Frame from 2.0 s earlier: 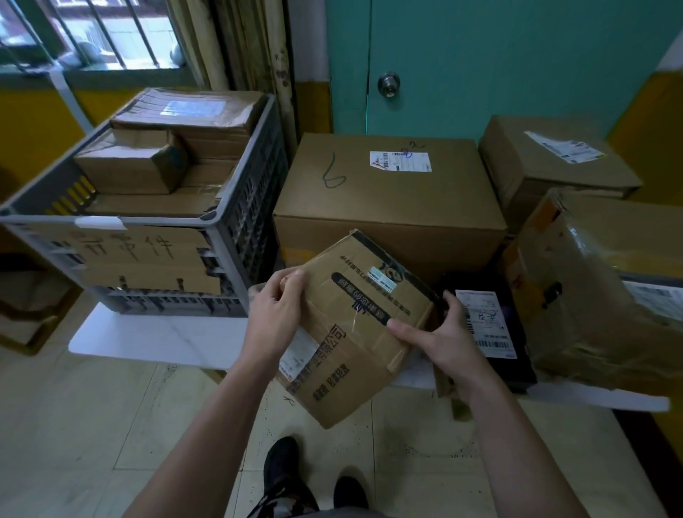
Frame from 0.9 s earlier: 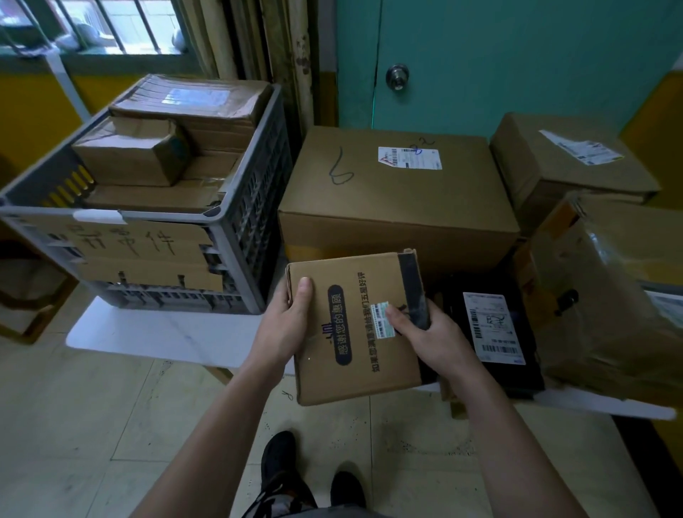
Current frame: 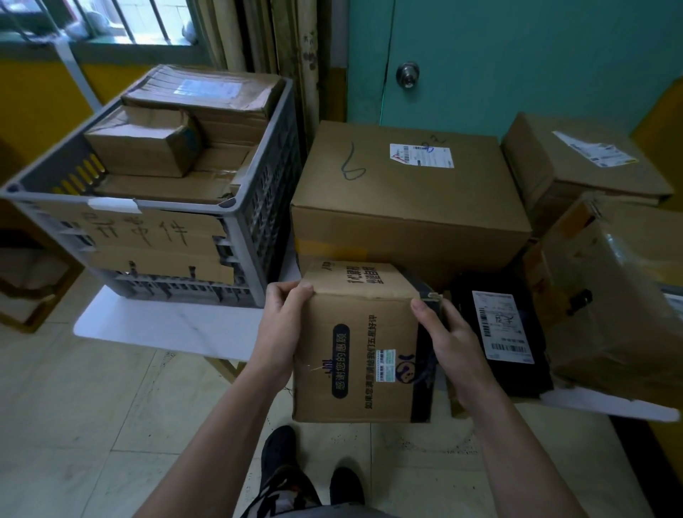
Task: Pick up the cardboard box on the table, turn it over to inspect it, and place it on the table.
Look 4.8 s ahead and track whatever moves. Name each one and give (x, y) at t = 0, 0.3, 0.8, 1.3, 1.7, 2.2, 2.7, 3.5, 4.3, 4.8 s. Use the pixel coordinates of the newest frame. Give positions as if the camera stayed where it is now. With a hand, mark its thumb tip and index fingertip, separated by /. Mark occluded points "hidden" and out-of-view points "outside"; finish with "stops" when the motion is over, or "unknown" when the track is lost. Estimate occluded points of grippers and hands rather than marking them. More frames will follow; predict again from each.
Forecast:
printed cardboard box with black edge: (363, 342) (362, 341) (363, 347) (363, 341) (362, 331) (360, 347) (353, 322) (358, 312) (347, 347) (342, 350)
left hand: (309, 281)/(308, 282) (309, 282)/(308, 282) (311, 300)/(310, 293) (310, 284)/(313, 286) (312, 276)/(311, 276) (322, 298)/(319, 297) (320, 294)/(313, 280) (314, 280)/(311, 272) (294, 263)/(304, 274) (288, 266)/(300, 277)
right hand: (418, 301)/(410, 295) (419, 298)/(412, 298) (418, 315)/(418, 299) (416, 296)/(411, 297) (414, 285)/(405, 288) (407, 300)/(407, 312) (399, 293)/(424, 277) (402, 295)/(413, 291) (409, 289)/(412, 294) (405, 291)/(408, 295)

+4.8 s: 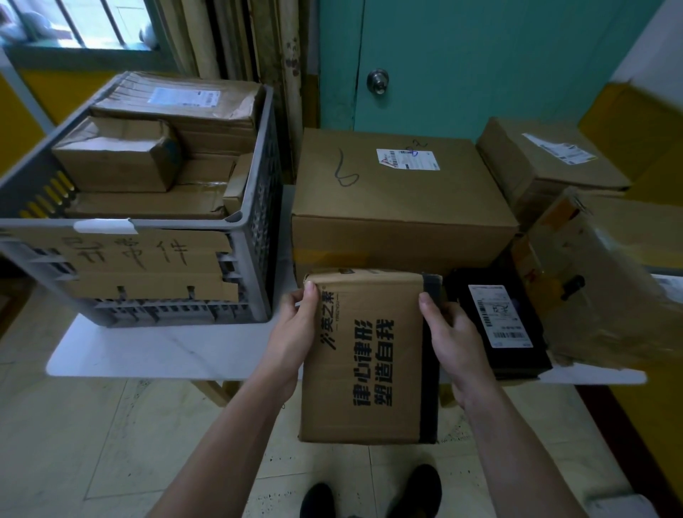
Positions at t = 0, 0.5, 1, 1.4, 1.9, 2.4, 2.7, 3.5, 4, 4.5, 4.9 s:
printed cardboard box with black edge: (369, 356) (367, 343) (367, 328) (367, 335) (371, 341) (372, 346) (373, 349) (374, 350) (375, 349) (372, 344) (366, 357)
left hand: (310, 278)/(315, 288) (311, 297)/(317, 302) (335, 321)/(304, 289) (330, 309)/(316, 297) (318, 294)/(318, 305) (319, 311)/(314, 311) (328, 317)/(317, 315) (324, 310)/(315, 318) (329, 310)/(320, 312) (324, 315)/(324, 312) (338, 318)/(314, 304)
right hand: (425, 292)/(425, 296) (436, 285)/(418, 288) (409, 314)/(410, 301) (399, 313)/(412, 305) (412, 300)/(418, 299) (417, 306)/(420, 313) (418, 313)/(423, 317) (430, 314)/(423, 322) (430, 312)/(420, 311) (416, 333)/(413, 314) (402, 328)/(425, 307)

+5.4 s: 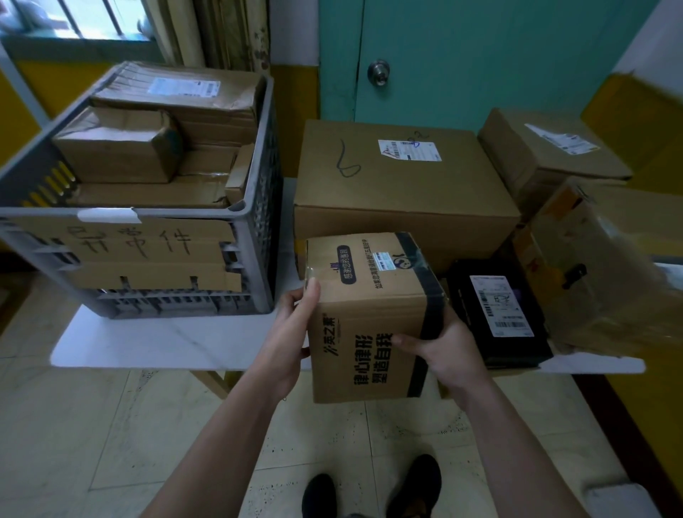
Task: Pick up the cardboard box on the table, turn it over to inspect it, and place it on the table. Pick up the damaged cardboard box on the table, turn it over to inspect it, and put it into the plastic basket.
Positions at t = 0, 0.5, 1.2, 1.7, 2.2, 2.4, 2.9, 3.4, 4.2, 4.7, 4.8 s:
printed cardboard box with black edge: (371, 315) (369, 306) (382, 300) (374, 322) (375, 335) (383, 338) (396, 341) (361, 328) (373, 309) (383, 302) (407, 304)
left hand: (323, 285)/(324, 291) (324, 305)/(319, 300) (334, 305)/(330, 306) (296, 269)/(314, 316) (312, 285)/(324, 314) (319, 287)/(324, 308) (348, 322)/(344, 336) (352, 341)/(320, 302) (355, 330)/(330, 295) (370, 324)/(345, 283) (399, 322)/(380, 279)
right hand: (389, 337)/(413, 296) (387, 328)/(400, 308) (415, 307)/(440, 292) (414, 306)/(428, 295) (450, 281)/(437, 298) (457, 289)/(449, 287) (487, 307)/(472, 313) (427, 310)/(402, 327) (409, 327)/(413, 305) (427, 321)/(434, 312) (448, 325)/(453, 315)

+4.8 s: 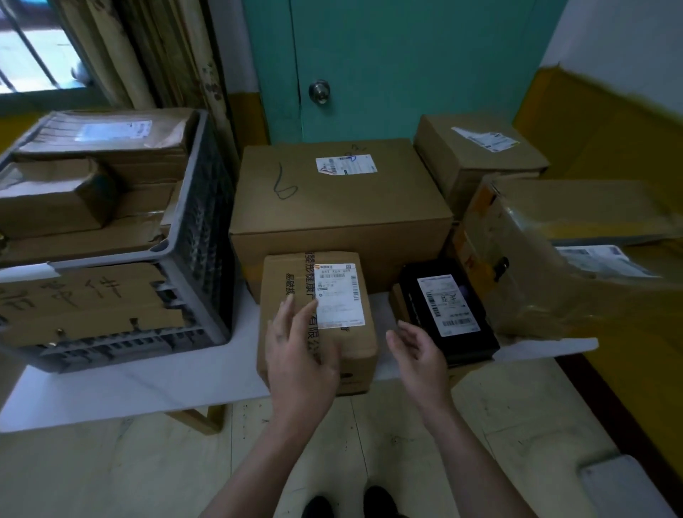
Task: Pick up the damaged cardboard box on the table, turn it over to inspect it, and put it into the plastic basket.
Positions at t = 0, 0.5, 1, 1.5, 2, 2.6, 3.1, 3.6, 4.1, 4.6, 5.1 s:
black box stacked with a flat cardboard box: (446, 312) (451, 309) (440, 312) (444, 320) (427, 321) (453, 300) (382, 273) (337, 256) (337, 251) (347, 250) (341, 251)
damaged cardboard box with yellow tape: (553, 256) (553, 256) (553, 256) (553, 256) (553, 256) (553, 256) (553, 256) (606, 372) (601, 349) (604, 349) (597, 346)
left hand: (336, 338)/(313, 298) (454, 338)/(417, 319) (441, 332)/(422, 333) (446, 335)/(410, 337) (432, 339)/(426, 349) (468, 306)/(407, 290) (369, 283)/(328, 280) (315, 273)/(293, 250) (312, 271)/(292, 237) (336, 269)/(338, 257) (346, 256)/(295, 246)
right hand: (388, 334)/(397, 322) (491, 347)/(496, 367) (467, 335)/(474, 348) (461, 345)/(453, 346) (439, 344)/(449, 335) (482, 323)/(456, 323) (410, 291)/(398, 287) (511, 307)/(544, 283) (505, 319)/(497, 298) (502, 310)/(494, 290) (500, 309)/(494, 304)

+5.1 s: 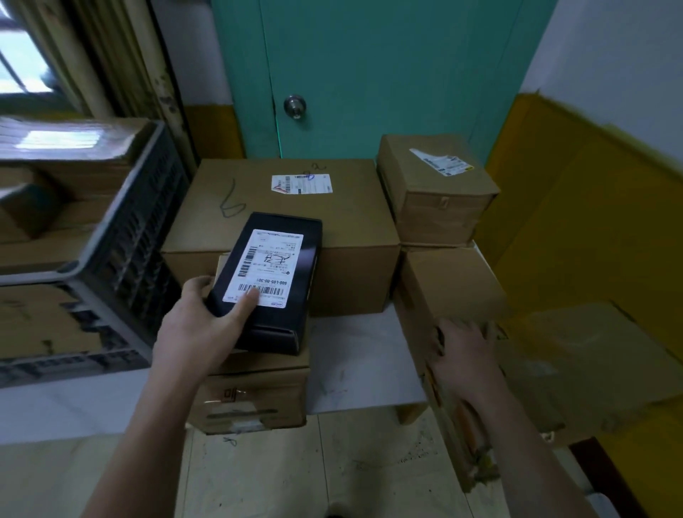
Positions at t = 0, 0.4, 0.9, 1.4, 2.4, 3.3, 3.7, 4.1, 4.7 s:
black box stacked with a flat cardboard box: (266, 279) (262, 280) (264, 281) (256, 281) (232, 282) stops
damaged cardboard box with yellow tape: (550, 385) (550, 387) (520, 395) (445, 393) (423, 395) (416, 398) (424, 396) (425, 396) (475, 372)
left hand: (257, 289)/(211, 273) (259, 289)/(228, 290) (245, 295)/(229, 284) (232, 294)/(221, 287) (182, 301)/(201, 300) (299, 438)/(276, 359) (358, 447)/(345, 353) (364, 435)/(346, 347) (396, 323)/(341, 286)
right hand: (436, 346)/(431, 340) (431, 347)/(425, 326) (411, 348)/(408, 331) (324, 342)/(314, 310) (305, 351)/(298, 331) (302, 338)/(288, 326) (362, 328)/(342, 306) (534, 388)/(575, 358) (631, 367)/(647, 320)

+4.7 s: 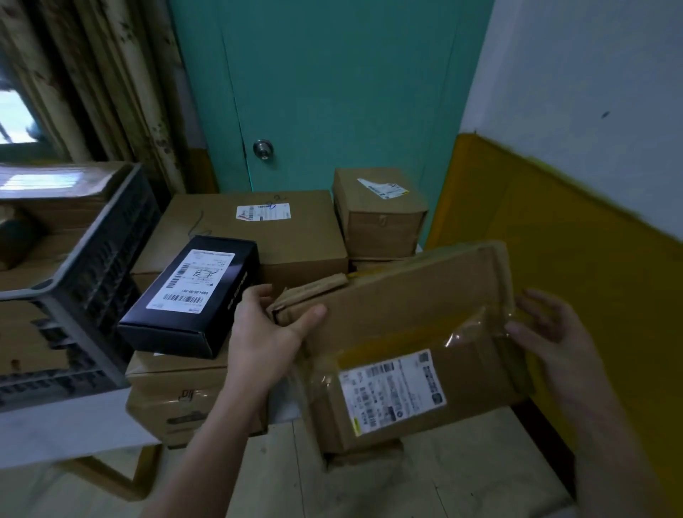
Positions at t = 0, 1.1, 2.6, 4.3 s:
damaged cardboard box with yellow tape: (400, 352) (407, 304) outside hidden
left hand: (322, 307)/(282, 284) (357, 293)/(334, 292) outside unknown
right hand: (495, 324)/(516, 293) (445, 321)/(462, 305) (38, 185)/(71, 160) unknown

